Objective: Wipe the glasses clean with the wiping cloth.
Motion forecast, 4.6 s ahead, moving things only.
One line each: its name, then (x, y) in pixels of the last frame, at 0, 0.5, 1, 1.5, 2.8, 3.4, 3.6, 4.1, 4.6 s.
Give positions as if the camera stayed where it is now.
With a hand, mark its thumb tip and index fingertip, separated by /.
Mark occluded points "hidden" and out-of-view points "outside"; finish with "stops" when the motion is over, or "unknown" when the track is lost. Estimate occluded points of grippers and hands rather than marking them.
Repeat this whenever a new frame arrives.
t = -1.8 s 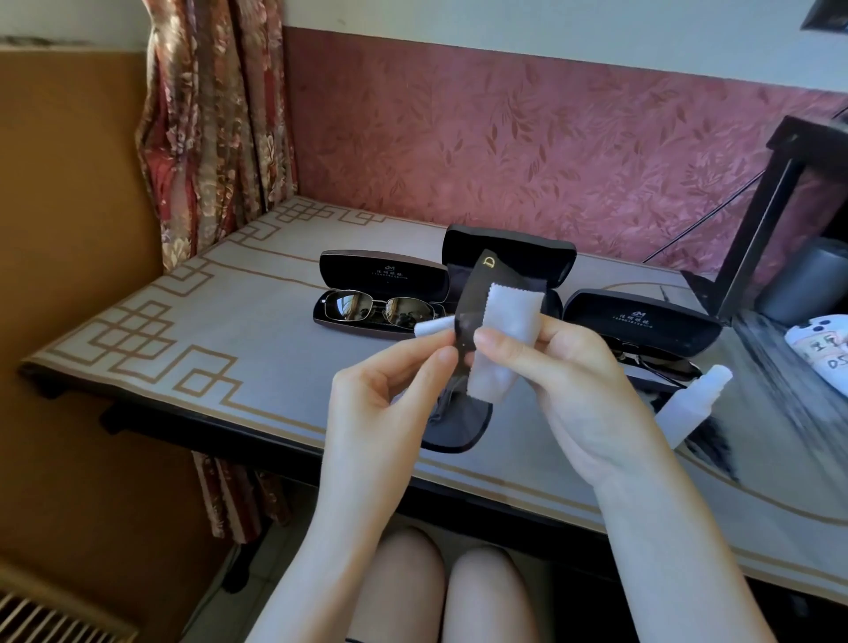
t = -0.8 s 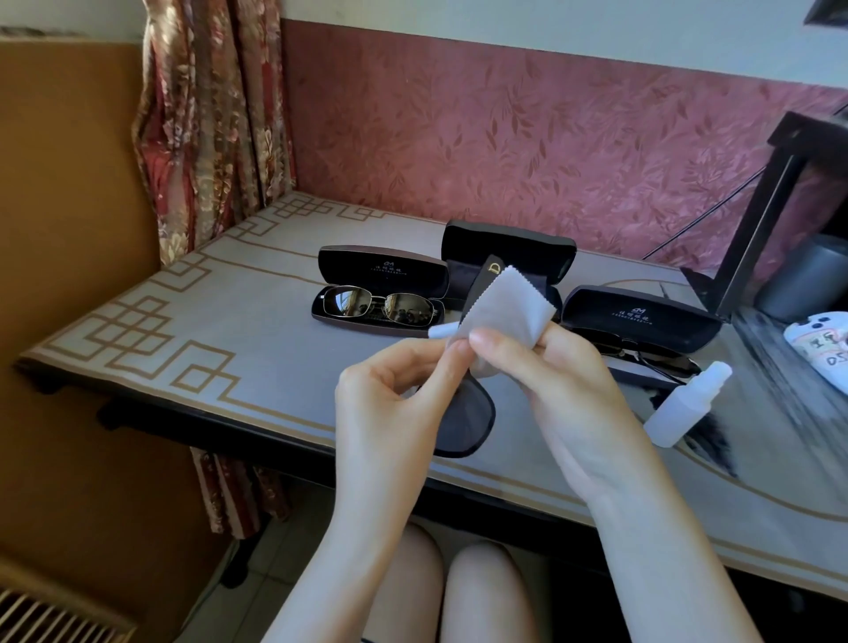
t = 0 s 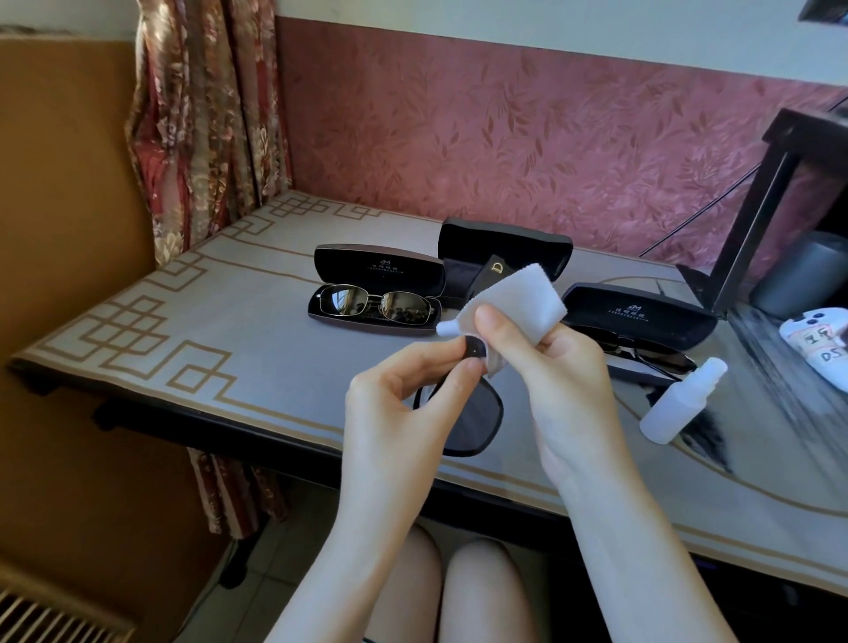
white wiping cloth: (514, 310) (516, 312) (508, 318) (521, 317) (529, 333) (508, 305) (510, 302) (531, 303) (534, 323)
left hand: (481, 363)/(491, 346) (488, 366)/(507, 355) (477, 357)/(492, 347) (481, 359)/(481, 341) (476, 359)/(471, 335) (479, 357)/(496, 351) (482, 363)/(499, 349) (486, 357)/(502, 337) (478, 357)/(482, 331)
right hand: (480, 318)/(469, 321) (483, 318)/(475, 320) (463, 346)/(454, 333) (482, 325)/(492, 362) (494, 351)/(516, 368) (465, 331)/(485, 296) (469, 314)/(486, 295) (524, 261)/(516, 325) (504, 330)/(516, 327)

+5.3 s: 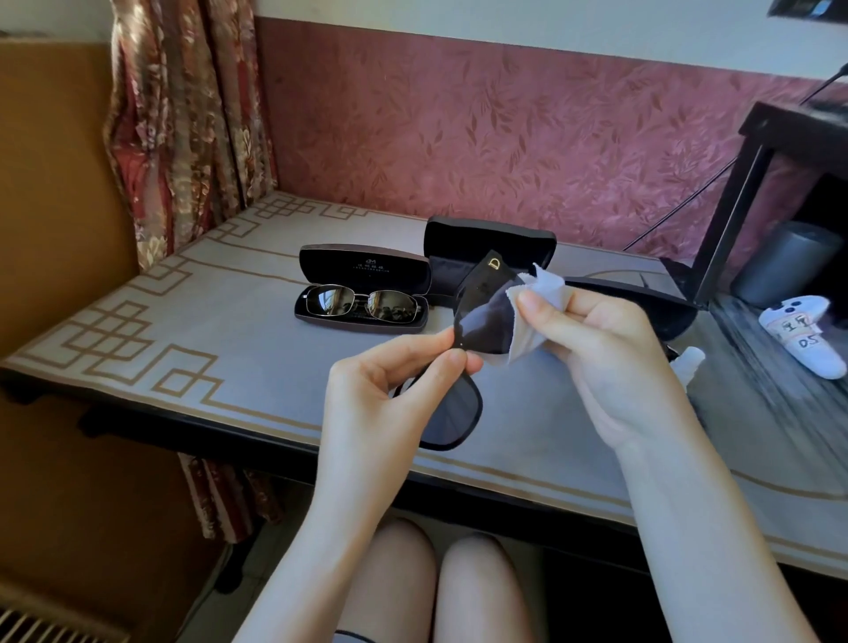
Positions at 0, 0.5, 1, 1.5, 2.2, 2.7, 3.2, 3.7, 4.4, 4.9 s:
black sunglasses with gold D logo: (461, 345) (464, 329) (470, 316) (450, 325) (455, 324) (457, 325) (456, 327) (462, 327) (465, 336) (480, 339)
white wiping cloth: (533, 308) (523, 281) (560, 286) (564, 274) (489, 340) (494, 343) (542, 341) (542, 343) (489, 346) (507, 330)
left hand: (465, 354)/(473, 335) (461, 341)/(469, 323) (492, 401)/(452, 291) (427, 392)/(441, 299) (425, 378)/(447, 295) (424, 377)/(452, 292) (423, 381)/(445, 295) (432, 388)/(453, 296) (447, 387)/(474, 308) (448, 394)/(478, 315)
right hand: (514, 297)/(500, 308) (493, 255)/(507, 293) (554, 261)/(532, 316) (568, 257)/(557, 280) (497, 308)/(466, 287) (457, 318)/(473, 336) (511, 376)/(502, 349) (513, 382)/(512, 350) (449, 350)/(479, 362) (478, 301)/(489, 348)

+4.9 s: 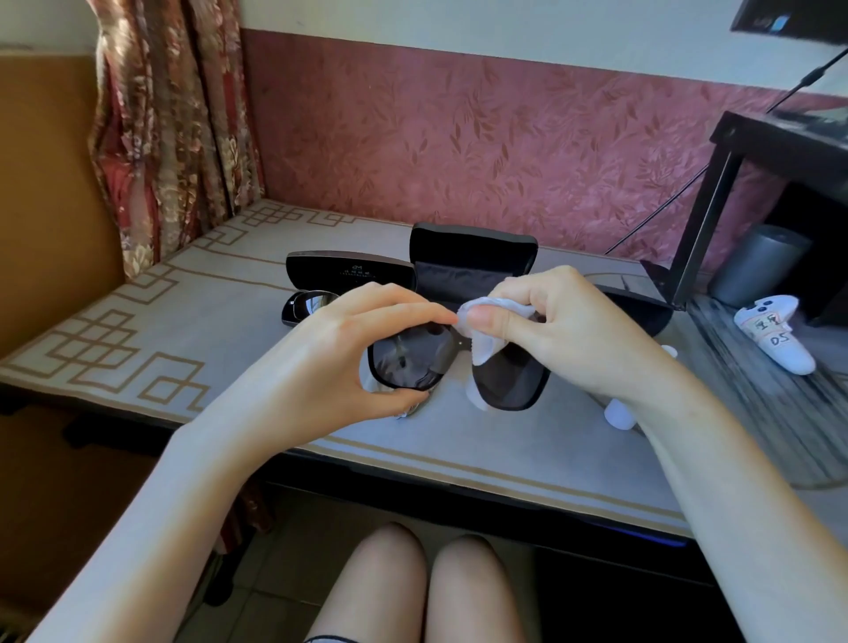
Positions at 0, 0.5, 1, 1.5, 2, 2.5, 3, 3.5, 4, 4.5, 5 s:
black sunglasses with gold D logo: (460, 341) (405, 299) (430, 308) (450, 313) (451, 314) (442, 308) (417, 299) (426, 308) (438, 315) (440, 311) (445, 311)
white wiping cloth: (486, 331) (519, 386) (526, 392) (526, 392) (526, 392) (526, 392) (539, 375) (500, 330) (538, 328) (524, 332) (519, 337)
left hand: (430, 394)/(458, 317) (379, 357)/(396, 273) (398, 367)/(419, 287) (426, 372)/(433, 276) (417, 379)/(399, 270) (421, 377)/(395, 282) (390, 366)/(368, 271) (397, 374)/(381, 273) (407, 379)/(388, 278) (408, 375)/(391, 272) (417, 376)/(396, 270)
right hand: (457, 304)/(469, 350) (497, 353)/(505, 355) (540, 300)/(501, 286) (560, 306)/(517, 302) (562, 310)/(519, 303) (563, 291)/(517, 291) (534, 370)/(524, 381) (501, 310)/(501, 309) (511, 303)/(498, 287) (500, 322)/(500, 299) (503, 344)/(511, 302)

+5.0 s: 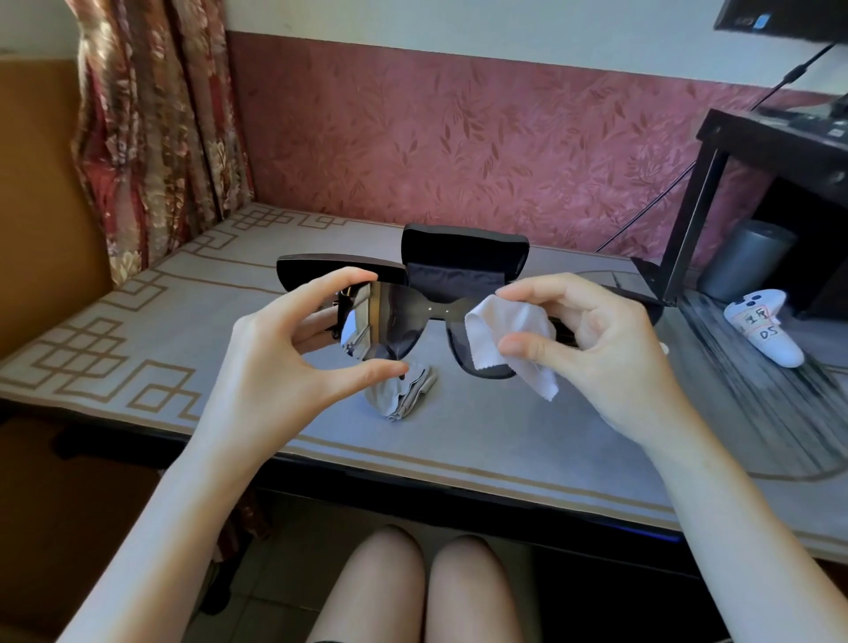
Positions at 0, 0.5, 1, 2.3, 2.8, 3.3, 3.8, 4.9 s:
black sunglasses with gold D logo: (437, 313) (456, 327) (429, 351) (431, 365) (432, 372) (433, 362) (461, 340) (427, 310)
white wiping cloth: (511, 337) (522, 305) (437, 326) (421, 324) (413, 328) (426, 312) (471, 277) (489, 410)
left hand: (410, 378)/(387, 273) (424, 386)/(401, 288) (436, 378)/(406, 285) (449, 401)/(404, 255) (448, 400)/(396, 272) (447, 401)/(400, 286) (432, 396)/(390, 286) (395, 371)/(354, 264)
right hand: (496, 344)/(503, 302) (512, 275)/(503, 285) (406, 339)/(402, 304) (362, 338)/(438, 340) (370, 349)/(401, 324) (384, 309)/(405, 328) (467, 252)/(465, 284) (521, 301)/(501, 292)

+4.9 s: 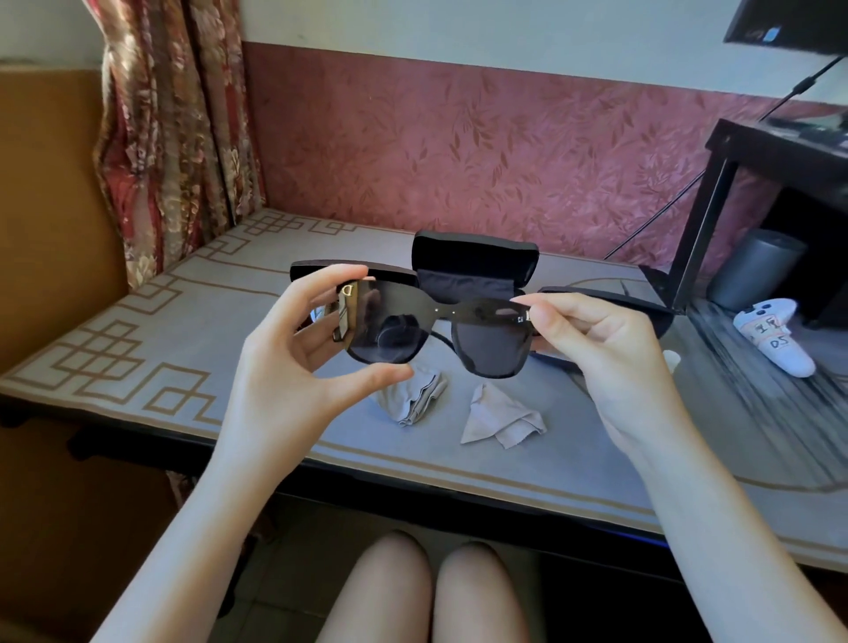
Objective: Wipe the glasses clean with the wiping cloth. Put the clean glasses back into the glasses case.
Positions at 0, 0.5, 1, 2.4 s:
black sunglasses with gold D logo: (443, 317) (437, 325) (465, 338) (457, 291)
left hand: (411, 377)/(372, 272) (405, 386)/(369, 286) (445, 389)/(402, 304) (404, 394)/(409, 364)
right hand: (535, 309)/(515, 300) (527, 322)/(502, 315) (466, 355)/(452, 335) (477, 285)/(471, 280)

